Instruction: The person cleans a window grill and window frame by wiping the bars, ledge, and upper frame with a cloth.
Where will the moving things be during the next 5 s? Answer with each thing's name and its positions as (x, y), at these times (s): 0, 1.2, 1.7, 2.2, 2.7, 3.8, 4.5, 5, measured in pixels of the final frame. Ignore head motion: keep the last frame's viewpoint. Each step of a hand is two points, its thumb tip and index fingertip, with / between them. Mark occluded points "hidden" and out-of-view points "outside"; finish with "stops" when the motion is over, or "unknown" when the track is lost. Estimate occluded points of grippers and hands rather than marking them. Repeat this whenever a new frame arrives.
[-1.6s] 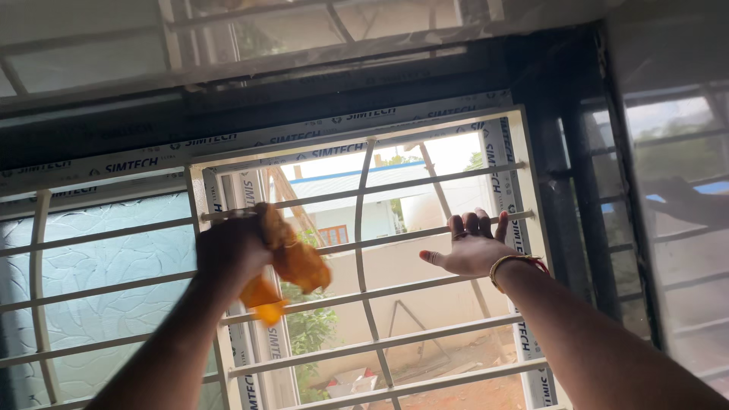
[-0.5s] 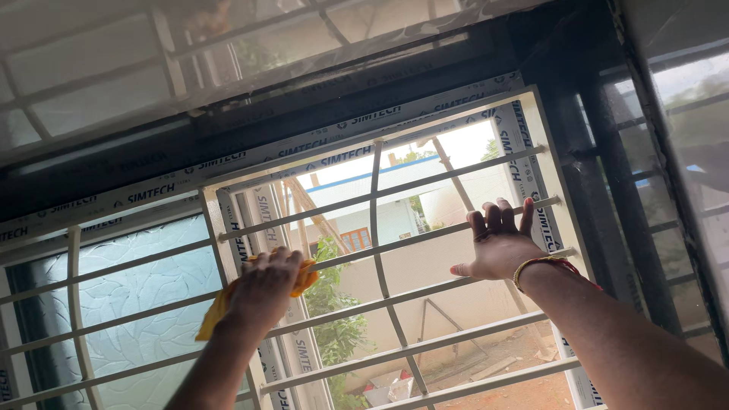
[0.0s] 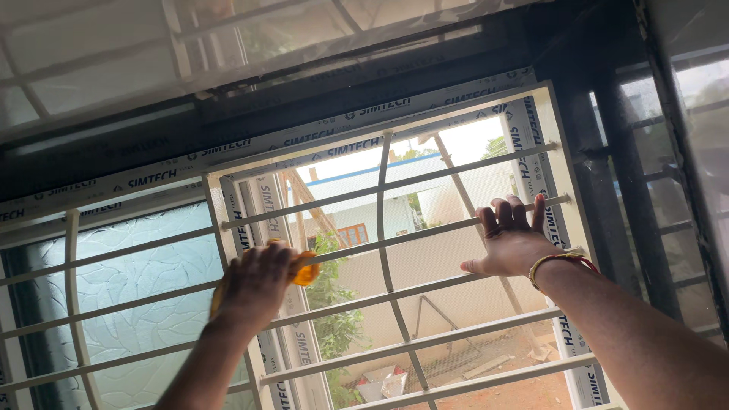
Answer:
orange cloth: (279, 274) (333, 261) (334, 263) (303, 327) (337, 322) (376, 341) (356, 328) (474, 283)
left hand: (283, 283)/(286, 257) (348, 265)/(333, 227) (327, 269)/(332, 241) (315, 332)/(303, 296) (338, 327)/(331, 297) (384, 318)/(365, 285) (352, 360)/(322, 302) (356, 362)/(323, 299)
right hand: (462, 266)/(484, 211) (464, 263)/(485, 209) (464, 266)/(483, 215) (462, 269)/(479, 215) (462, 271)/(477, 218) (376, 321)/(377, 274) (359, 341)/(343, 309) (471, 299)/(470, 257)

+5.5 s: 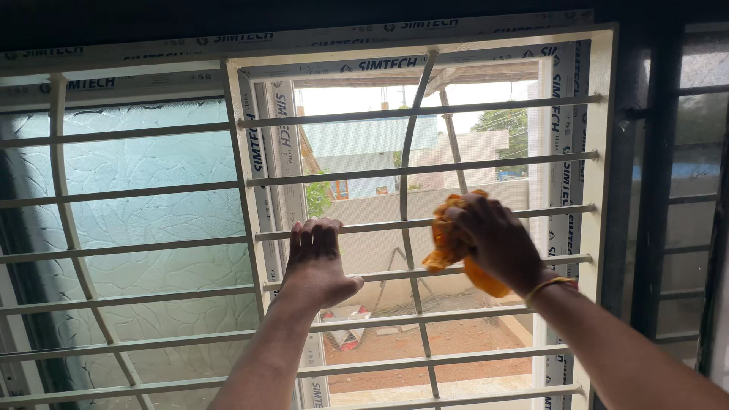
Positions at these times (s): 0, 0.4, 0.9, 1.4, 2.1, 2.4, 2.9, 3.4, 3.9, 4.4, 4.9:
orange cloth: (458, 241) (510, 225) (462, 242) (438, 240) (397, 292) (482, 282) (418, 302) (499, 296) (355, 300) (300, 302) (366, 285)
left hand: (358, 282)/(336, 219) (359, 279)/(333, 218) (359, 283)/(333, 220) (359, 282)/(329, 222) (320, 284)/(332, 220) (322, 282)/(330, 221) (325, 280)/(332, 221) (328, 279)/(332, 222) (344, 318)/(334, 294) (293, 290)/(278, 290) (390, 290)/(394, 263)
right hand: (450, 243)/(451, 211) (508, 235)/(509, 199) (454, 237)/(457, 210) (422, 262)/(433, 227) (411, 296)/(402, 278) (495, 289)/(498, 249) (434, 292)/(435, 265) (498, 287)/(503, 252) (350, 305)/(359, 262) (403, 286)/(419, 258) (444, 270)/(475, 271)

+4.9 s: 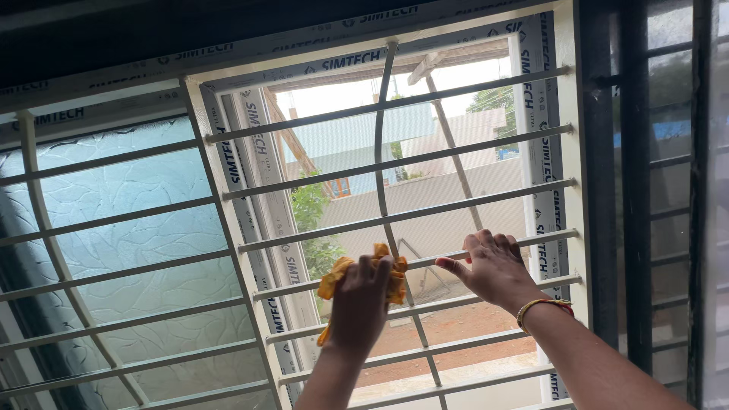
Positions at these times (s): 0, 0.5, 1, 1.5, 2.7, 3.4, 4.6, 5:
orange cloth: (359, 285) (315, 289) (278, 296) (363, 334) (307, 357) (447, 377) (452, 368) (434, 306)
left hand: (384, 287)/(384, 260) (348, 296)/(348, 266) (288, 316)/(298, 281) (374, 344)/(376, 308) (350, 346)/(337, 311) (428, 352)/(423, 343) (447, 359)/(428, 324) (420, 344)/(381, 298)
right hand: (435, 262)/(469, 260) (442, 263)/(475, 259) (440, 266)/(474, 260) (439, 265)/(472, 256) (448, 263)/(477, 256) (482, 368)/(470, 347) (444, 409)/(439, 328) (422, 327)/(429, 294)

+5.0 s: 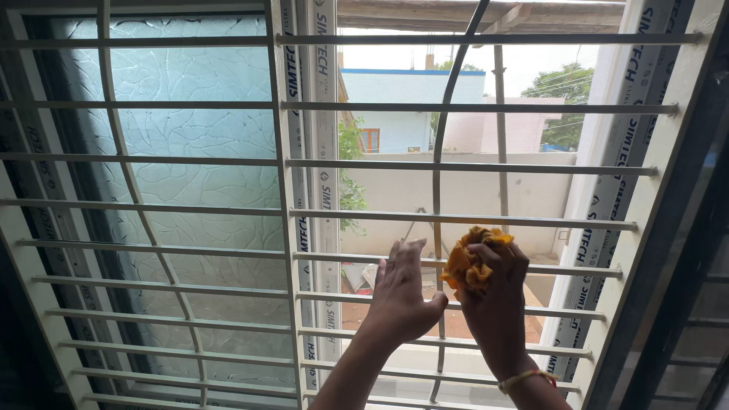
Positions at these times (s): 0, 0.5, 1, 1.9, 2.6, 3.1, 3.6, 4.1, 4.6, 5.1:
orange cloth: (473, 261) (503, 255) (454, 252) (462, 263) (501, 270) (415, 322) (448, 280) (336, 301) (424, 307) (344, 301)
left hand: (447, 294)/(416, 241) (441, 307)/(418, 241) (439, 317)/(420, 247) (439, 320)/(421, 248) (446, 315)/(421, 250) (410, 315)/(407, 300) (456, 307)/(448, 279) (328, 314)/(331, 285) (420, 319)/(418, 293) (345, 305)/(343, 289)
right hand: (452, 279)/(472, 247) (500, 285)/(495, 244) (455, 276)/(450, 244) (459, 281)/(459, 252) (491, 285)/(502, 258) (429, 357)/(423, 295) (446, 341)/(462, 283) (424, 324)/(422, 293) (513, 330)/(531, 302) (508, 341)/(526, 295)

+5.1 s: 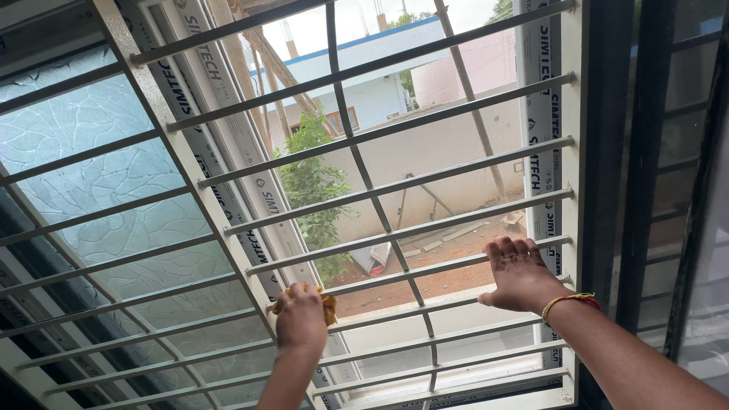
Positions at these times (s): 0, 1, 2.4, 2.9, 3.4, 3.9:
orange cloth: (310, 305) (354, 293) (331, 335) (340, 340) (348, 330) (437, 348)
left hand: (311, 310)/(306, 293) (353, 307)/(347, 275) (331, 340)/(322, 320) (340, 348)/(330, 317) (341, 335)/(340, 316) (421, 348)/(424, 325)
right hand: (479, 299)/(490, 246) (478, 301)/(493, 255) (476, 298)/(501, 263) (480, 299)/(496, 255) stops

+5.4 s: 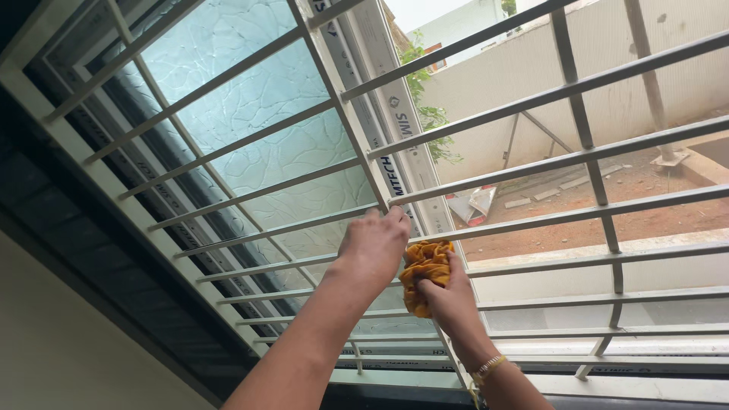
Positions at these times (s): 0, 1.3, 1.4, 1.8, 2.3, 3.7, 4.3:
orange cloth: (425, 274) (414, 259) (417, 261) (423, 261) (453, 323) (556, 199) (651, 211)
left hand: (386, 245)/(395, 229) (390, 227)/(391, 225) (390, 232)/(393, 231) (391, 231)/(394, 230) (397, 234)/(401, 212) (568, 218)/(569, 179) (698, 243)/outside
right hand: (422, 279)/(440, 246) (413, 245)/(413, 236) (413, 250)/(411, 242) (414, 253)/(411, 248) (453, 331)/(453, 302) (678, 405)/(673, 351) (706, 373)/(712, 329)

